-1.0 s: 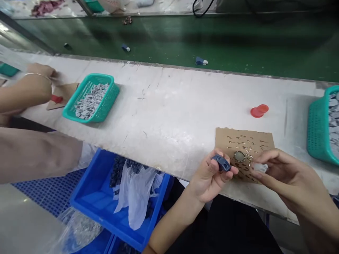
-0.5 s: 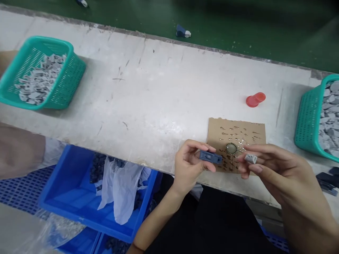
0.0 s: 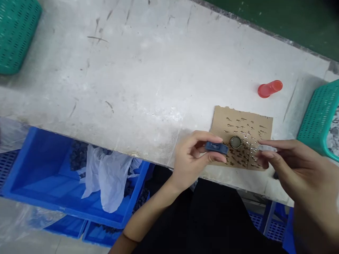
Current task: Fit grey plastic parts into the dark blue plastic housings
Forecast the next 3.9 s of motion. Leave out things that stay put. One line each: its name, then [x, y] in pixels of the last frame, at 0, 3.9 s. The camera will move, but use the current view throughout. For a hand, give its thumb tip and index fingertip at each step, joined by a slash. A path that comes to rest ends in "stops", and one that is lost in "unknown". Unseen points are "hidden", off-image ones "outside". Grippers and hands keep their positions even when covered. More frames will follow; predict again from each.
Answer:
left hand: [228, 161]/[223, 145] [136, 151]/[130, 151]
right hand: [260, 154]/[259, 144] outside

